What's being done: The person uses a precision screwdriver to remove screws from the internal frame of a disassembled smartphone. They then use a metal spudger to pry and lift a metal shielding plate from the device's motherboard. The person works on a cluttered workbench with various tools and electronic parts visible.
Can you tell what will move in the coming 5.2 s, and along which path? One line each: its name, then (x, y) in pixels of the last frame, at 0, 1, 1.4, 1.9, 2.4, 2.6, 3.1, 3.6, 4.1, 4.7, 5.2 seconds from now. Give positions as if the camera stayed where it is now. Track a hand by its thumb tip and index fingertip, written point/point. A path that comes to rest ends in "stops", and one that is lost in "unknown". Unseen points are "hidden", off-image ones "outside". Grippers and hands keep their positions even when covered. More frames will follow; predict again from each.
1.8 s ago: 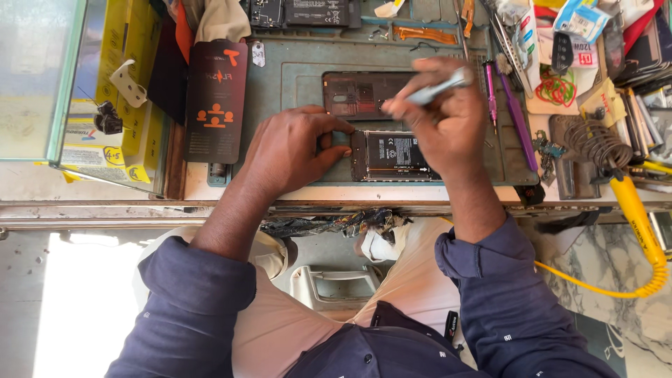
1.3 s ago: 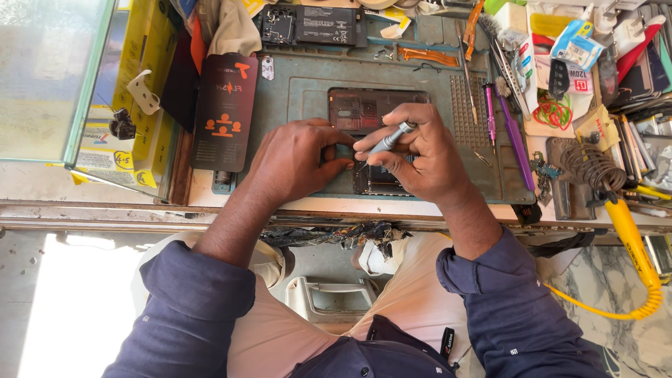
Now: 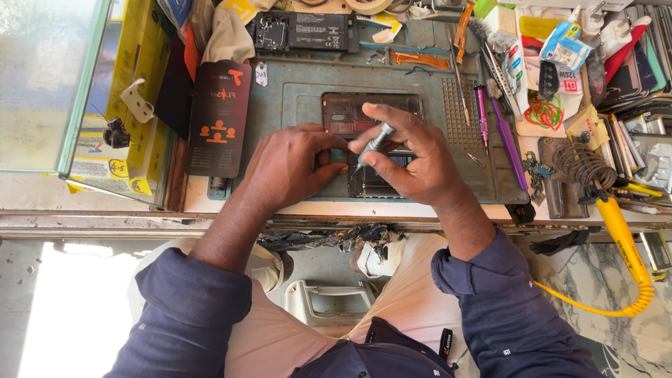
right hand: (364, 158)/(367, 104) (363, 157)/(376, 97) (367, 156)/(372, 92) (374, 161)/(374, 96) (364, 162)/(370, 99) (370, 163)/(372, 97) (373, 161)/(371, 98) (366, 162)/(373, 94) (368, 166)/(380, 90) (376, 162)/(381, 95) (380, 153)/(399, 76)

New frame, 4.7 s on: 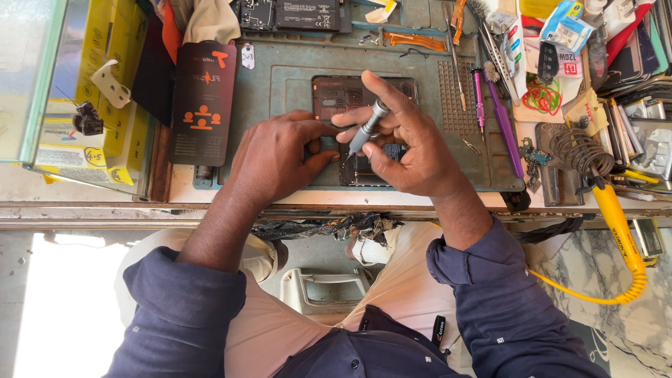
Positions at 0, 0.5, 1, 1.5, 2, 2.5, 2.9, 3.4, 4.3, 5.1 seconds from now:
silver precision screwdriver: (366, 128) (375, 123) (444, 73) (450, 73) (422, 94) (370, 145) (368, 153) stops
right hand: (367, 151)/(372, 79) (372, 141)/(391, 59) (424, 80)/(434, 66) (435, 74)/(439, 67) (404, 97)/(413, 87) (357, 165)/(360, 147) (353, 180)/(360, 154) (363, 169)/(355, 119) (364, 169)/(356, 115) (362, 174)/(357, 111)

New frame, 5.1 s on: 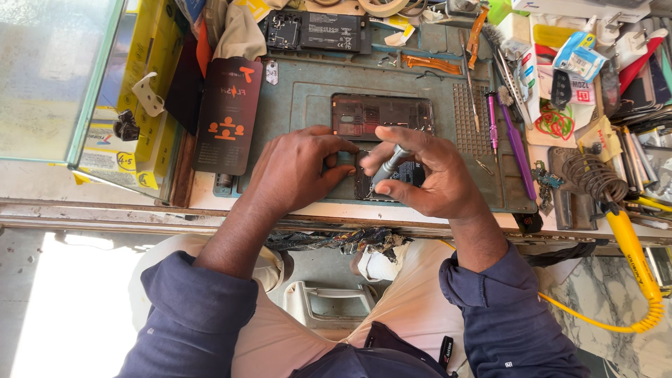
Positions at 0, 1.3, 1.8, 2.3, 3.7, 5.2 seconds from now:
right hand: (380, 188)/(379, 128) (378, 181)/(377, 120) (380, 184)/(390, 110) (386, 180)/(380, 116) (390, 179)/(385, 121) (387, 184)/(382, 133)

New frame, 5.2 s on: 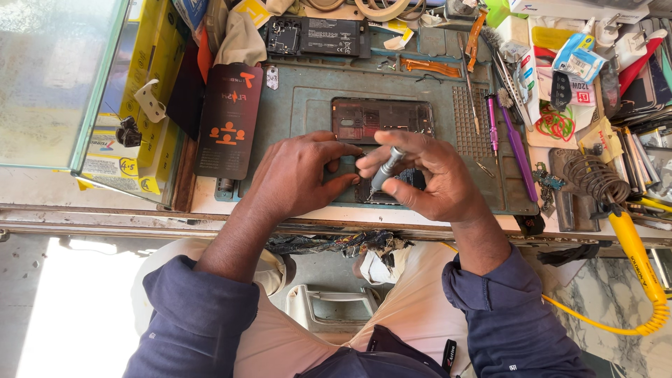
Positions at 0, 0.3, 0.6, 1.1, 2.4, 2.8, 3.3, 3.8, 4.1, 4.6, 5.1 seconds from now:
silver precision screwdriver: (385, 169) (387, 168) (386, 165) (387, 162) (390, 162) (390, 163) (390, 163) (389, 164) (394, 164) (470, 116) (533, 98)
left hand: (349, 182)/(357, 151) (349, 183)/(357, 151) (349, 180)/(356, 151) (347, 182)/(357, 152) (349, 182)/(357, 152) (359, 196)/(357, 153) stops
right hand: (387, 187)/(381, 136) (388, 184)/(381, 131) (391, 183)/(382, 128) (387, 182)/(383, 117) (390, 179)/(387, 115) (391, 181)/(387, 115) (392, 183)/(386, 116) (391, 183)/(387, 118) (393, 181)/(390, 115) (460, 128)/(499, 82) (523, 101)/(530, 90)

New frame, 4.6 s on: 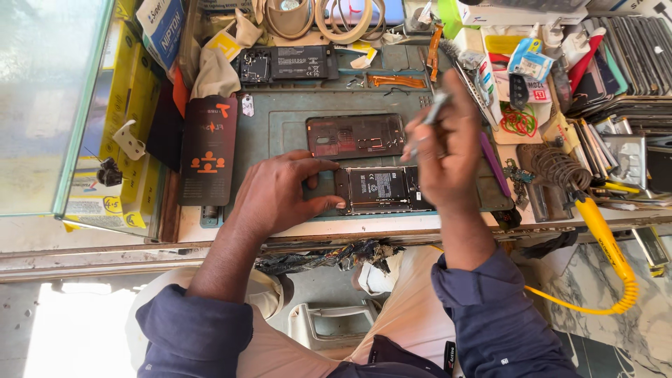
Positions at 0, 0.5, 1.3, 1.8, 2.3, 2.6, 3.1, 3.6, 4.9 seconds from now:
silver precision screwdriver: (428, 118) (491, 94) (500, 150) (404, 254) (387, 249) (387, 248) (383, 247) (377, 254) (379, 254)
thin metal spudger: (476, 97) (468, 80) (469, 170) (383, 228) (365, 224) stops
right hand: (421, 129)/(449, 85) (482, 98)/(487, 88) (477, 126)/(499, 114) (397, 253)/(382, 220) (382, 251)/(368, 223) (379, 250)/(366, 222) stops

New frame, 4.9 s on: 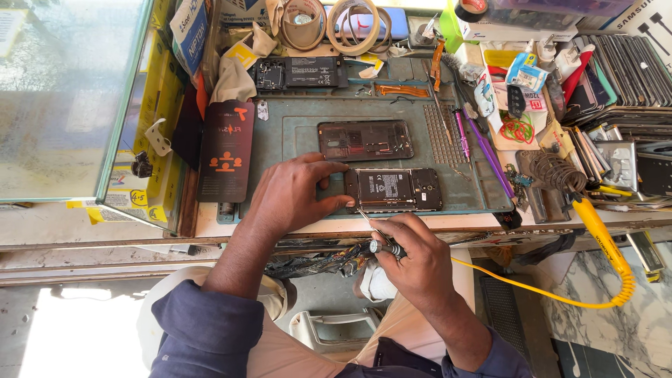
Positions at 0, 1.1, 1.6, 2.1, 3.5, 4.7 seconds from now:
silver precision screwdriver: (387, 249) (384, 249) (383, 248) (385, 246) (468, 155) (425, 220)
thin metal spudger: (370, 220) (368, 220) (368, 220) (370, 221) (443, 129) (459, 144)
left hand: (348, 203)/(343, 167) (348, 204)/(341, 168) (348, 205)/(343, 168) (349, 205)/(344, 168) (349, 205)/(343, 169) (337, 192)/(344, 166)
right hand: (382, 246)/(375, 220) (379, 248)/(372, 222) (380, 248)/(373, 222) (378, 246)/(372, 220) (451, 155)/(456, 136) (444, 217)/(405, 215)

